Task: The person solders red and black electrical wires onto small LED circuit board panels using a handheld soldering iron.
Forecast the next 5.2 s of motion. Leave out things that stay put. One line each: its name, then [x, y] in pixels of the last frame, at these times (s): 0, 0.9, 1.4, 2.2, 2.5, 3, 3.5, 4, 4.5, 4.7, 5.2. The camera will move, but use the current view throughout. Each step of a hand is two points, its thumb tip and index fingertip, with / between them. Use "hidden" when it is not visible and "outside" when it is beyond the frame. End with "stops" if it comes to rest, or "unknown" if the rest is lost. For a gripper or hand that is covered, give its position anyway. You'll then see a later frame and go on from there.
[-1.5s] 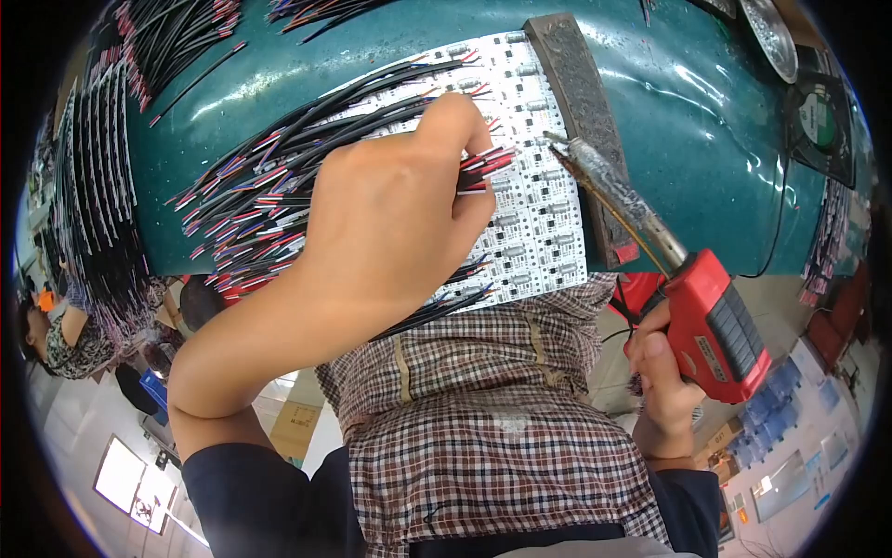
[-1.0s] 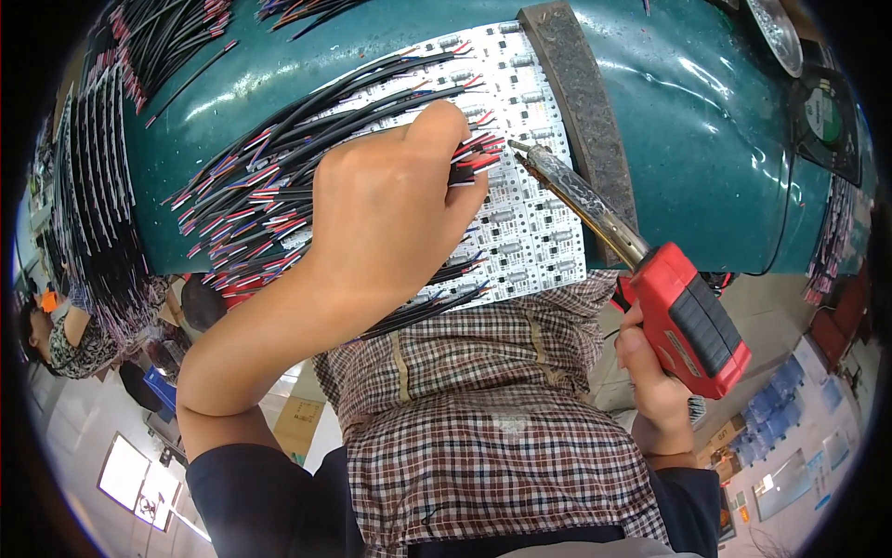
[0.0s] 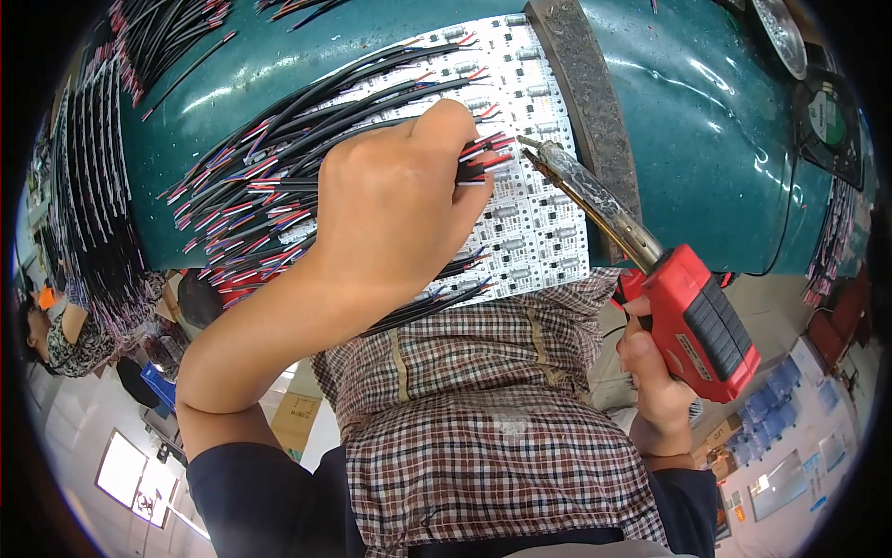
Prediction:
red soldering gun: [672, 279] [674, 281] [660, 290] [738, 261] [762, 264] [820, 240] [646, 47] [653, 53] [587, 29] [749, 113] [671, 316]
dark metal bar with red end: [595, 117] [595, 117] [595, 117] [595, 117] [595, 117] [595, 117] [595, 117] [595, 117] [555, 78] [553, 86] [559, 100]
bunch of black cables with red and white tips: [466, 159] [463, 145] [457, 137] [479, 128] [237, 96] [377, 223] [371, 213] [361, 217] [332, 222] [374, 230] [376, 161]
left hand: [485, 158]/[452, 155] [479, 154]/[453, 147] [481, 155]/[457, 149] [488, 146]/[479, 134] [251, 99]/[258, 82] [368, 225]/[343, 195] [458, 228]/[491, 162] [432, 237]/[467, 163] [383, 250]/[411, 179] [361, 238]/[379, 184] [410, 177]/[391, 165]
right hand: [625, 336]/[635, 313] [625, 339]/[637, 314] [622, 341]/[630, 334] [695, 295]/[690, 295] [705, 288]/[707, 294] [753, 279]/[766, 259] [615, 130]/[673, 85] [593, 120]/[663, 77] [571, 106]/[622, 58] [617, 206]/[674, 144] [596, 409]/[614, 317]

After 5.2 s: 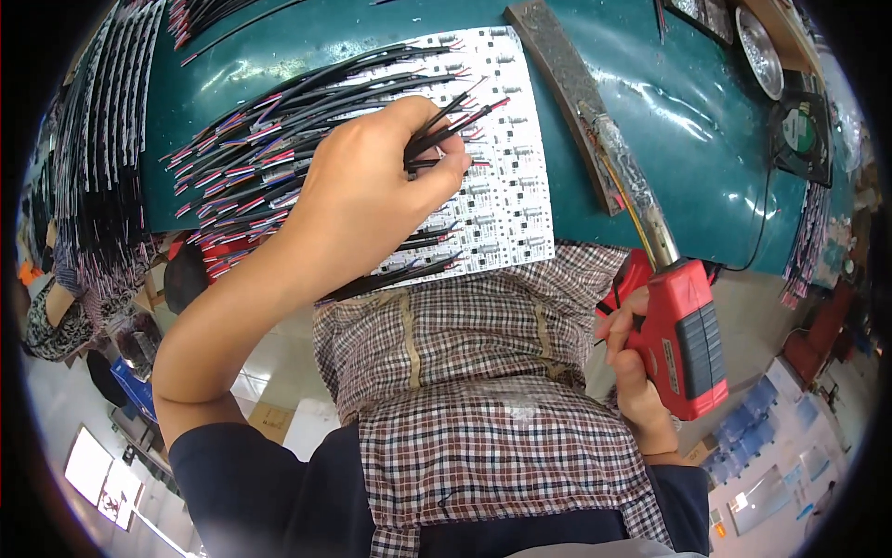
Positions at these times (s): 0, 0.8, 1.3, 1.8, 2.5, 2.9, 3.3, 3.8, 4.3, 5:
red soldering gun: [675, 289] [631, 287] [629, 280] [643, 282] [634, 284] [640, 293] [630, 292] [657, 287] [674, 279] [674, 276]
bunch of black cables with red and white tips: [424, 142] [445, 155] [448, 161] [455, 160] [456, 151] [452, 146] [455, 147] [448, 146] [118, 67] [203, 15]
left hand: [455, 160]/[436, 148] [467, 169]/[442, 154] [469, 171]/[442, 158] [471, 171]/[443, 162] [465, 171]/[445, 160] [467, 168]/[450, 157] [467, 168]/[450, 153] [468, 157]/[454, 140] unknown
right hand: [620, 370]/[621, 299] [581, 344]/[588, 326] [584, 332]/[595, 327] [597, 335]/[605, 322] [593, 337]/[604, 337] [595, 344]/[604, 338] [589, 342]/[599, 343] [609, 335]/[612, 337] [630, 327]/[629, 324] [638, 319]/[632, 314]

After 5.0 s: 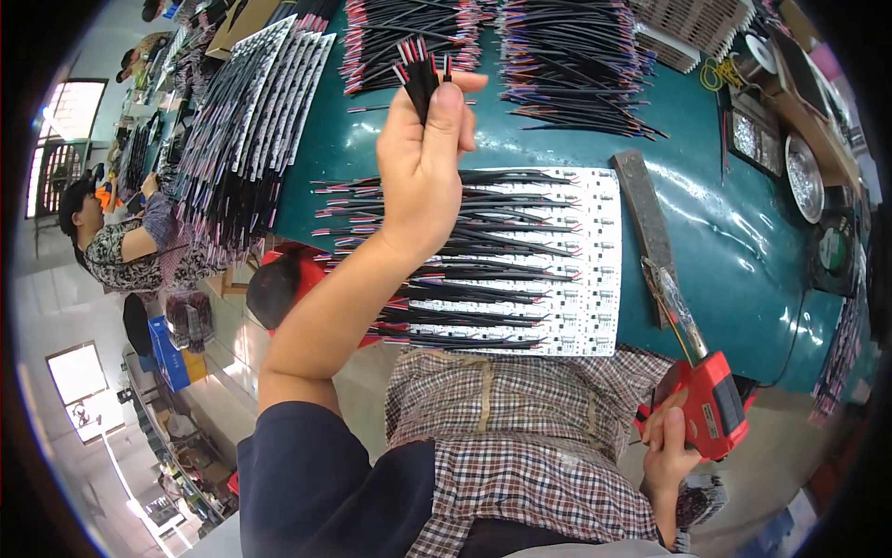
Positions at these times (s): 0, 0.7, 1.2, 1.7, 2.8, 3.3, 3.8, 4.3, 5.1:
red soldering gun: [704, 374] [670, 403] [657, 397] [674, 398] [674, 402] [660, 407] [671, 406] [675, 403] [657, 409]
bunch of black cables with red and white tips: [425, 98] [550, 282] [547, 285] [550, 287] [552, 279] [555, 272] [556, 271] [551, 250] [541, 302]
left hand: [453, 85]/[475, 80] [567, 295]/[552, 281] [554, 297]/[542, 286] [557, 294]/[544, 285] [560, 290]/[546, 283] [559, 294]/[549, 283] [557, 292]/[547, 278] [560, 265]/[550, 260] [559, 308]/[540, 303]
right hand: [670, 407]/[666, 404] [627, 437]/[634, 433] [611, 438]/[619, 427] [625, 434]/[636, 435] [626, 439]/[632, 438] [618, 438]/[626, 440] [628, 437]/[633, 447] [632, 433]/[636, 442] [613, 446]/[621, 434]

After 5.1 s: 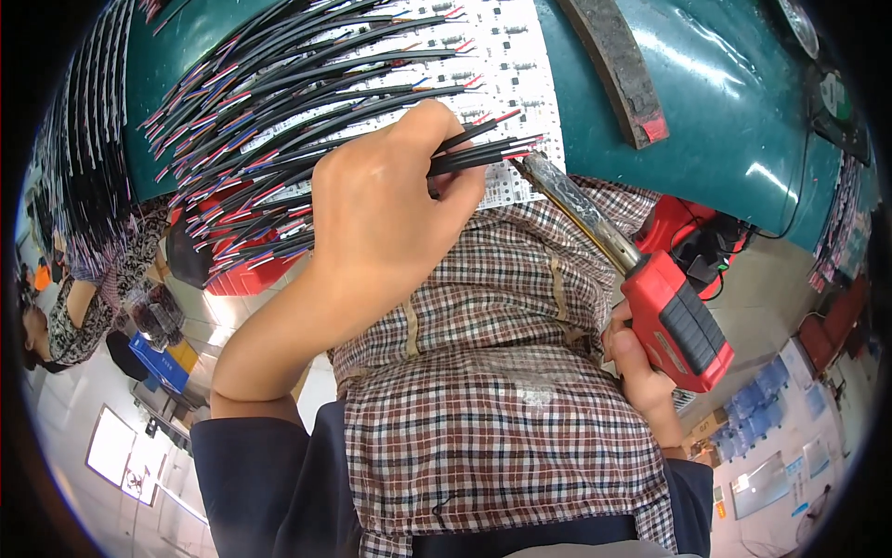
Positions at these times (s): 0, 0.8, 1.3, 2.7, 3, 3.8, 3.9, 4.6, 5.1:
red soldering gun: [651, 282] [657, 284] [653, 283] [675, 292] [673, 290] [667, 292] [665, 298] [637, 290] [657, 295]
bunch of black cables with red and white tips: [446, 158] [448, 153] [451, 148] [457, 129] [448, 102] [453, 153] [449, 192] stops
left hand: [478, 160]/[445, 160] [476, 159]/[451, 152] [477, 159]/[451, 158] [477, 145]/[455, 138] [450, 116]/[444, 120] [461, 160]/[462, 143] [468, 190]/[467, 167] [465, 195]/[449, 183] [471, 191]/[453, 182]
right hand: [601, 337]/[608, 316] [607, 337]/[617, 325] [607, 336]/[617, 332] [625, 337]/[628, 326] [624, 336]/[628, 322] [618, 339]/[626, 323] [615, 344]/[623, 324] [595, 343]/[602, 317] [609, 346]/[614, 328]

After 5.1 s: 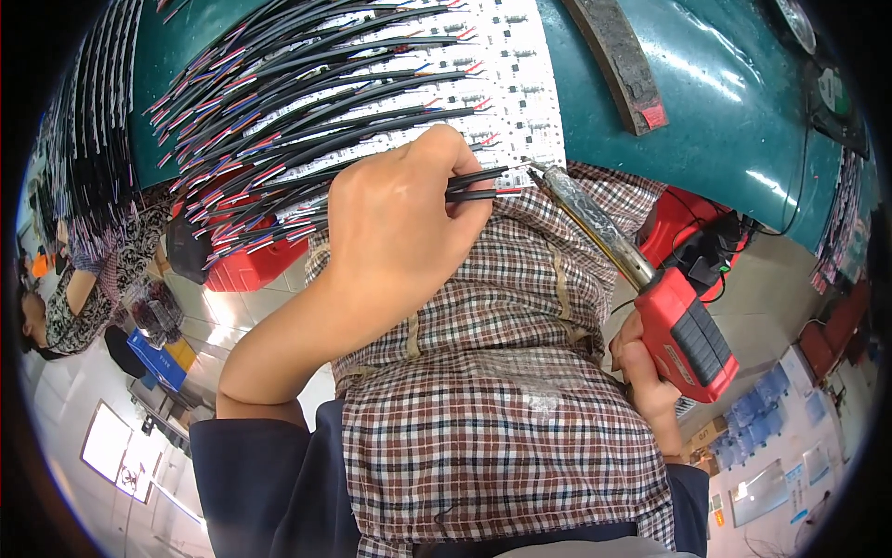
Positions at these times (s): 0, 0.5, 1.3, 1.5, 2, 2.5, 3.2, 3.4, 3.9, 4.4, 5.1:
red soldering gun: [662, 297] [647, 300] [650, 304] [646, 302] [669, 309] [681, 296] [739, 278] [749, 276] [744, 276] [762, 267] [824, 257]
bunch of black cables with red and white tips: [457, 187] [455, 179] [459, 174] [462, 172] [469, 175] [473, 155] outside [210, 6] stops
left hand: [475, 188]/[458, 177] [473, 186]/[457, 177] [478, 182]/[461, 175] [480, 180]/[463, 173] [483, 185]/[467, 178] [455, 155]/[456, 147] outside outside outside unknown
right hand: [613, 349]/[618, 331] [601, 352]/[610, 333] [604, 355]/[613, 337] [601, 354]/[609, 336] [620, 352]/[624, 345] [624, 344]/[635, 318] [694, 313]/[700, 289] [701, 310]/[704, 285] [693, 310]/[697, 283] [708, 303]/[711, 275] [756, 275]/[774, 244]

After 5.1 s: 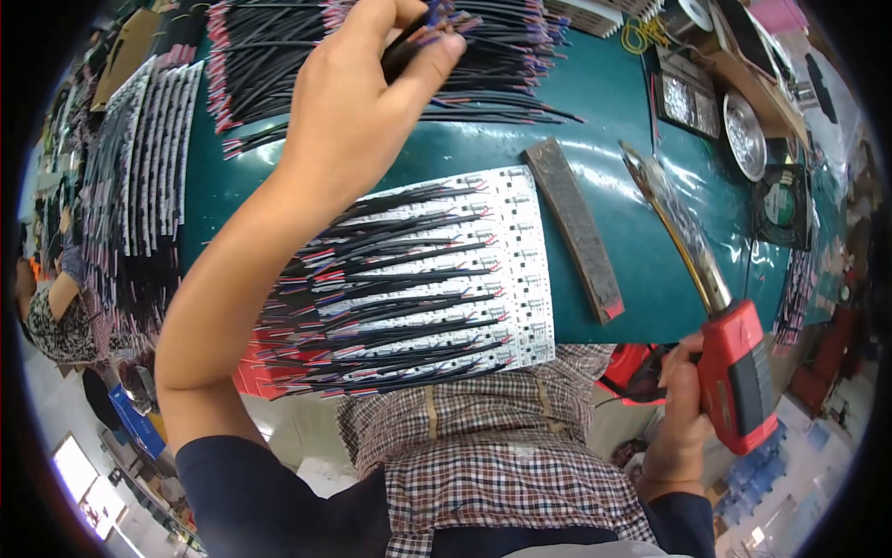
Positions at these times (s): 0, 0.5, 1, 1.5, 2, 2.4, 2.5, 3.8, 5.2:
red soldering gun: [728, 332] [637, 276] [631, 279] [649, 285] [639, 285] [656, 290] [654, 291] [661, 300] [629, 314]
bunch of black cables with blue and brown tips: [407, 47] [466, 168] [466, 172] [472, 170] [469, 157] [475, 161] [475, 162] [468, 159] [462, 203]
left hand: [456, 50]/[436, 42] [484, 181]/[455, 167] [484, 184]/[457, 173] [482, 184]/[457, 176] [478, 185]/[457, 173] [476, 183]/[457, 174] [475, 184]/[456, 174] [476, 183]/[459, 168] [482, 211]/[455, 201]
right hand: [670, 360]/[685, 336] [608, 337]/[619, 300] [597, 339]/[609, 311] [603, 344]/[614, 322] [602, 341]/[609, 338] [606, 349]/[615, 338] [610, 351]/[618, 333] [615, 358]/[623, 332] [585, 377]/[593, 349]

